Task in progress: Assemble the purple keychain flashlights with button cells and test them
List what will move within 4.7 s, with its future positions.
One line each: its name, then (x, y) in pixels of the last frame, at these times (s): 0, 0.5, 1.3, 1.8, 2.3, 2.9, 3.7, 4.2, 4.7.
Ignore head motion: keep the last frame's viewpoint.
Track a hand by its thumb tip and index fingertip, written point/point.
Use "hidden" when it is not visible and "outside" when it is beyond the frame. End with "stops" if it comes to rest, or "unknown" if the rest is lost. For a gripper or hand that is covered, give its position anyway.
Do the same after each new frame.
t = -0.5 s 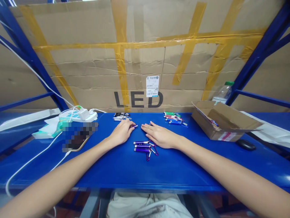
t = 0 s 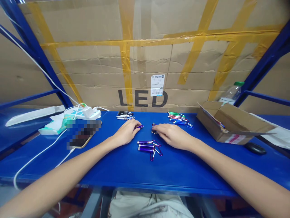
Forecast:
purple flashlight body: (140, 127) (143, 126) (143, 128) (147, 131) (148, 134) (148, 133) (145, 126) (146, 127) (147, 129)
silver button cell: (152, 132) (153, 132) (154, 130) (154, 128) (151, 132) (152, 133) (149, 126) (150, 127) (150, 129)
left hand: (140, 127)/(141, 127) (143, 128)/(145, 126) (147, 131)/(148, 129) (150, 135)/(149, 131) (152, 139)/(151, 136) (151, 138)/(152, 135) (149, 131)/(148, 128) (149, 132)/(149, 129) (149, 134)/(149, 131)
right hand: (158, 132)/(151, 131) (161, 128)/(155, 126) (155, 134)/(154, 136) (156, 128)/(156, 129) (152, 131)/(152, 132) (152, 134)/(152, 133) (157, 133)/(155, 134) (158, 135)/(158, 137) (156, 137)/(156, 138)

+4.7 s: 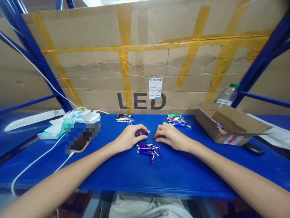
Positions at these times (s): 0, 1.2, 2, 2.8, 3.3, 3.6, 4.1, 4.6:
silver button cell: (158, 135) (158, 135) hidden hidden hidden hidden hidden (153, 128)
left hand: (148, 136)/(148, 133) (149, 138)/(150, 136) (148, 138)/(149, 135) (151, 140)/(151, 137) (150, 138)/(150, 135) (148, 134)/(149, 127) (147, 133)/(151, 128) (147, 133)/(151, 130)
right hand: (155, 140)/(155, 140) (157, 130)/(154, 131) (155, 131)/(155, 133) (153, 134)/(153, 137) (154, 134)/(152, 134) (161, 125)/(156, 124) (159, 125)/(157, 127) (156, 128)/(152, 127)

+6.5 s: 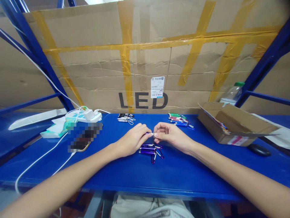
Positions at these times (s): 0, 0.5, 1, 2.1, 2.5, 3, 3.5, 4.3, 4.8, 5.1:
right hand: (153, 136)/(155, 133) (154, 133)/(155, 134) (154, 135)/(156, 138) (154, 133)/(155, 136) (155, 135)/(154, 136) (155, 135)/(154, 137) (153, 137)/(155, 137) (155, 136)/(157, 139) stops

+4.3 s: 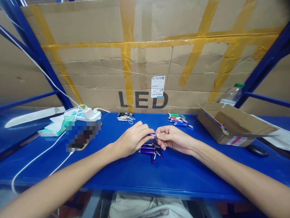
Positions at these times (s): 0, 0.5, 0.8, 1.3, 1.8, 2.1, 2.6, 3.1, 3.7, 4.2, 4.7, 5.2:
purple flashlight body: (151, 134) (150, 136) (150, 136) (147, 131) (147, 133) (149, 134) (146, 132) (145, 134) (146, 131) (143, 127) (144, 128) (146, 130)
purple end cap with carabiner: hidden hidden hidden hidden hidden hidden hidden hidden (163, 134) (161, 133) (159, 126) (157, 128)
left hand: (152, 137)/(155, 136) (153, 138)/(154, 136) (154, 139)/(154, 136) (151, 132)/(151, 131) (152, 134)/(151, 134) (152, 136)/(153, 135) (152, 133)/(151, 133) (153, 135)/(151, 136) (151, 132)/(150, 132) (147, 128)/(148, 125) (148, 130)/(150, 128) (149, 133)/(152, 131)
right hand: (155, 136)/(157, 138) (156, 138)/(158, 139) (155, 138)/(159, 139) (154, 132)/(156, 134) (157, 135)/(153, 137) (153, 137)/(155, 137) (155, 134)/(155, 136) (155, 135)/(155, 138) (157, 126)/(160, 130) (163, 133)/(165, 137) (160, 127)/(155, 126) (157, 132)/(154, 132)

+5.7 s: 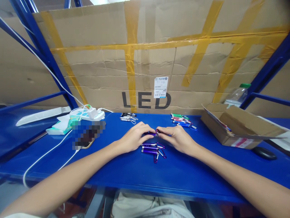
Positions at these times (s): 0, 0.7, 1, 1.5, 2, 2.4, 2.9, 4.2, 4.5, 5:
bunch of purple keychain flashlights: (152, 149) (152, 149) (152, 145) (150, 137) stops
left hand: (153, 136)/(156, 134) (151, 136)/(151, 135) (154, 149)/(154, 140) (150, 141)/(151, 134) (151, 140)/(150, 138) (149, 142)/(145, 141) (151, 142)/(152, 136) (147, 140)/(145, 139) (146, 139)/(144, 137) (148, 139)/(150, 133)
right hand: (157, 134)/(152, 135) (160, 133)/(155, 131) (154, 154)/(159, 143) (159, 147)/(155, 146) (158, 146)/(159, 147) (158, 144)/(162, 144) (159, 140)/(161, 141) (160, 134)/(161, 135) (161, 140)/(160, 141) (160, 139)/(161, 140)

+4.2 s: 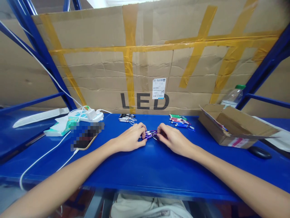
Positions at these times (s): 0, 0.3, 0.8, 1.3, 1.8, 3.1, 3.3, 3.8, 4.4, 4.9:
left hand: (146, 140)/(144, 139) (144, 140)/(143, 138) (147, 140)/(149, 133) (148, 143)/(150, 135) (148, 143)/(147, 134) (148, 146)/(145, 131) (148, 145)/(147, 132) (147, 146)/(146, 136) (149, 144)/(148, 137) (149, 142)/(149, 136)
right hand: (158, 134)/(159, 135) (159, 141)/(159, 141) (158, 140)/(159, 141) (155, 142)/(150, 133) (158, 140)/(157, 137) (155, 144)/(153, 135) (154, 145)/(151, 136) (156, 143)/(152, 137) (154, 143)/(152, 137) (155, 143)/(155, 143)

